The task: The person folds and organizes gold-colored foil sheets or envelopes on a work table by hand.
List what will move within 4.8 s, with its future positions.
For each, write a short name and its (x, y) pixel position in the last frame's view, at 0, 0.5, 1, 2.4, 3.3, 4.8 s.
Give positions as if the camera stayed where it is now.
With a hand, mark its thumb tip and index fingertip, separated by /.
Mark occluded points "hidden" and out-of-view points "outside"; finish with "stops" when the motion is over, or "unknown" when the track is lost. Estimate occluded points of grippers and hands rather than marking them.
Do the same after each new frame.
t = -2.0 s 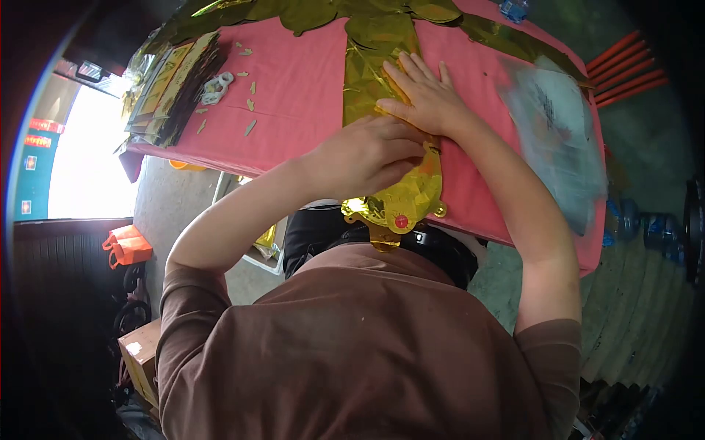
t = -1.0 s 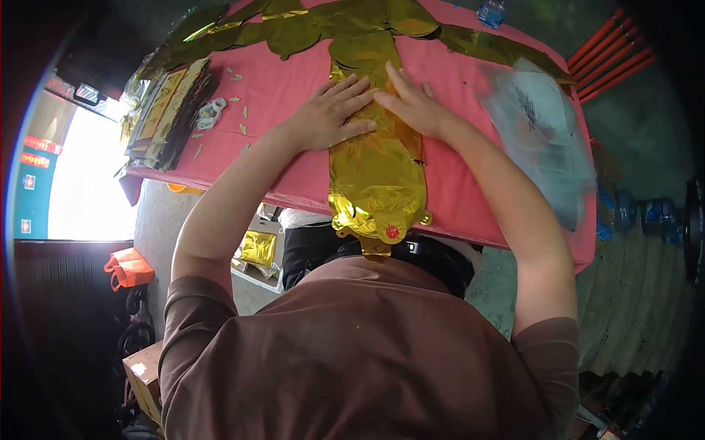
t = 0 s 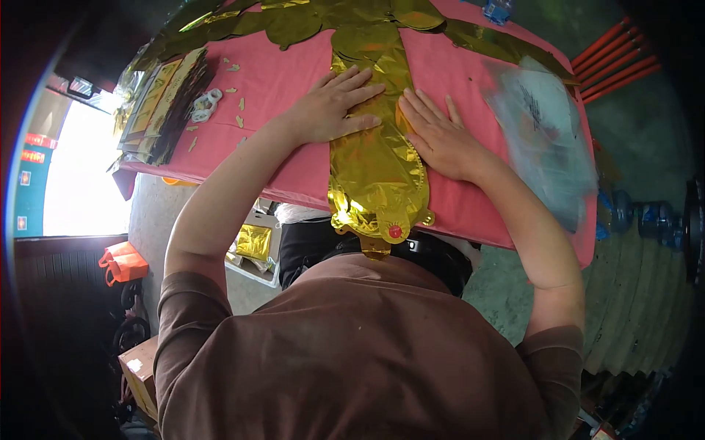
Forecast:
gold foil balloon: (377, 143) (374, 141) (375, 146) (376, 141) (362, 81) (356, 82)
left hand: (374, 122)/(381, 83) (372, 124)/(378, 82) (325, 193)/(348, 148) (325, 158)/(347, 148) (339, 101)/(332, 106) (313, 115)/(321, 100)

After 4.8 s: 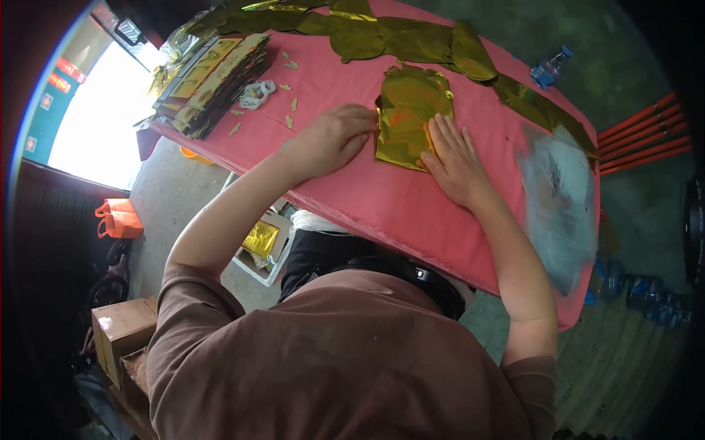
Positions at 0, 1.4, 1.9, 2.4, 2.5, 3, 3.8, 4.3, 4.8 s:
gold foil balloon: (413, 119) (416, 117) (417, 117) (423, 132) (425, 140) (421, 148) (420, 154) (418, 157) (416, 182)
left hand: (366, 139)/(376, 126) (385, 111)/(377, 91) (391, 107)/(378, 107) (393, 119)/(380, 116) (394, 124)/(380, 120) (394, 128)/(391, 131) (388, 134)/(376, 131) (389, 132)/(383, 129) (388, 154)/(405, 138)

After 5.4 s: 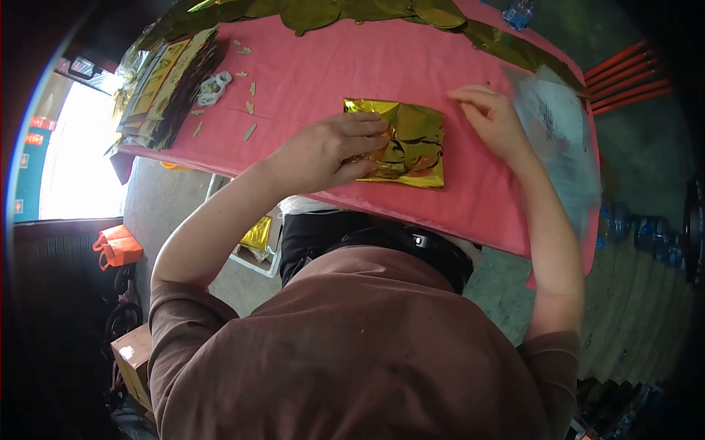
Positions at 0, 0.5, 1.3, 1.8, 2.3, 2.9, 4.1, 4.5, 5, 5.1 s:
gold foil balloon: (399, 143) (380, 141) (376, 142) (373, 144) (372, 142) (371, 145) (399, 79) (413, 77) stops
left hand: (368, 162)/(386, 139) (367, 166)/(383, 140) (339, 100)/(349, 96) (346, 106)/(351, 99) (332, 103)/(344, 97) (335, 132)/(364, 109) (353, 116)/(360, 110) (379, 100)/(392, 105) (196, 73)/(191, 68) (188, 81)/(185, 78)

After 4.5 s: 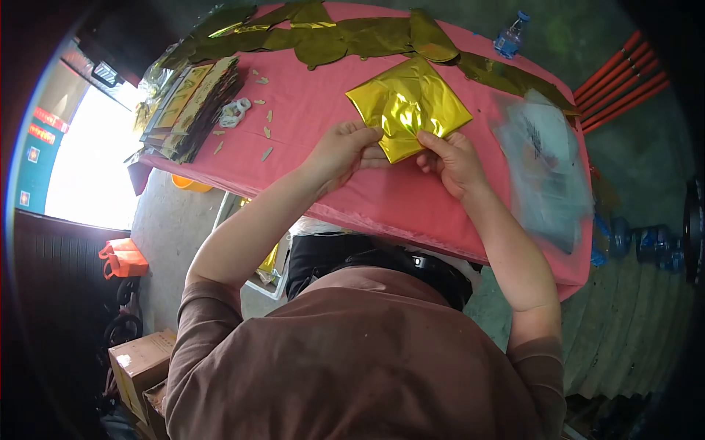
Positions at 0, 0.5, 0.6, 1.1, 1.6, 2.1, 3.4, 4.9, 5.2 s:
gold foil balloon: (409, 108) (406, 112) (405, 110) (402, 114) (405, 114) (469, 75) (373, 135) (378, 134) (384, 127)
grey-backed printed packaging card: (184, 100) (177, 100) (179, 98) (177, 108) (203, 84) hidden hidden hidden (332, 135)
grey-backed printed packaging card: hidden hidden hidden hidden hidden (248, 58) (330, 136) (332, 143) (318, 122)
left hand: (380, 129)/(391, 133) (219, 97)/(215, 92) (211, 103)/(209, 100) (213, 97)/(211, 97) (210, 86)/(197, 88) (174, 22)/(173, 29) (310, 113)/(303, 116) (328, 122)/(312, 108) (298, 83)/(293, 90)
right hand: (422, 133)/(418, 133) (421, 137)/(419, 139) (422, 137)/(420, 139) (420, 139)/(417, 141) (422, 139)/(419, 138) (475, 110)/(468, 103) (394, 148)/(395, 153) (399, 148)/(399, 153) (407, 144)/(405, 146)

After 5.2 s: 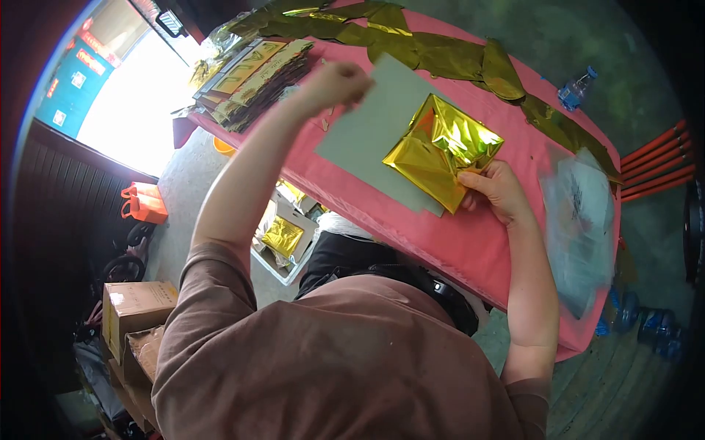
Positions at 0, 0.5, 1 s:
grey-backed printed packaging card: (381, 130) (264, 81) (260, 75)
left hand: (369, 85)/(362, 90) (238, 48)/(237, 52) (350, 84)/(351, 85)

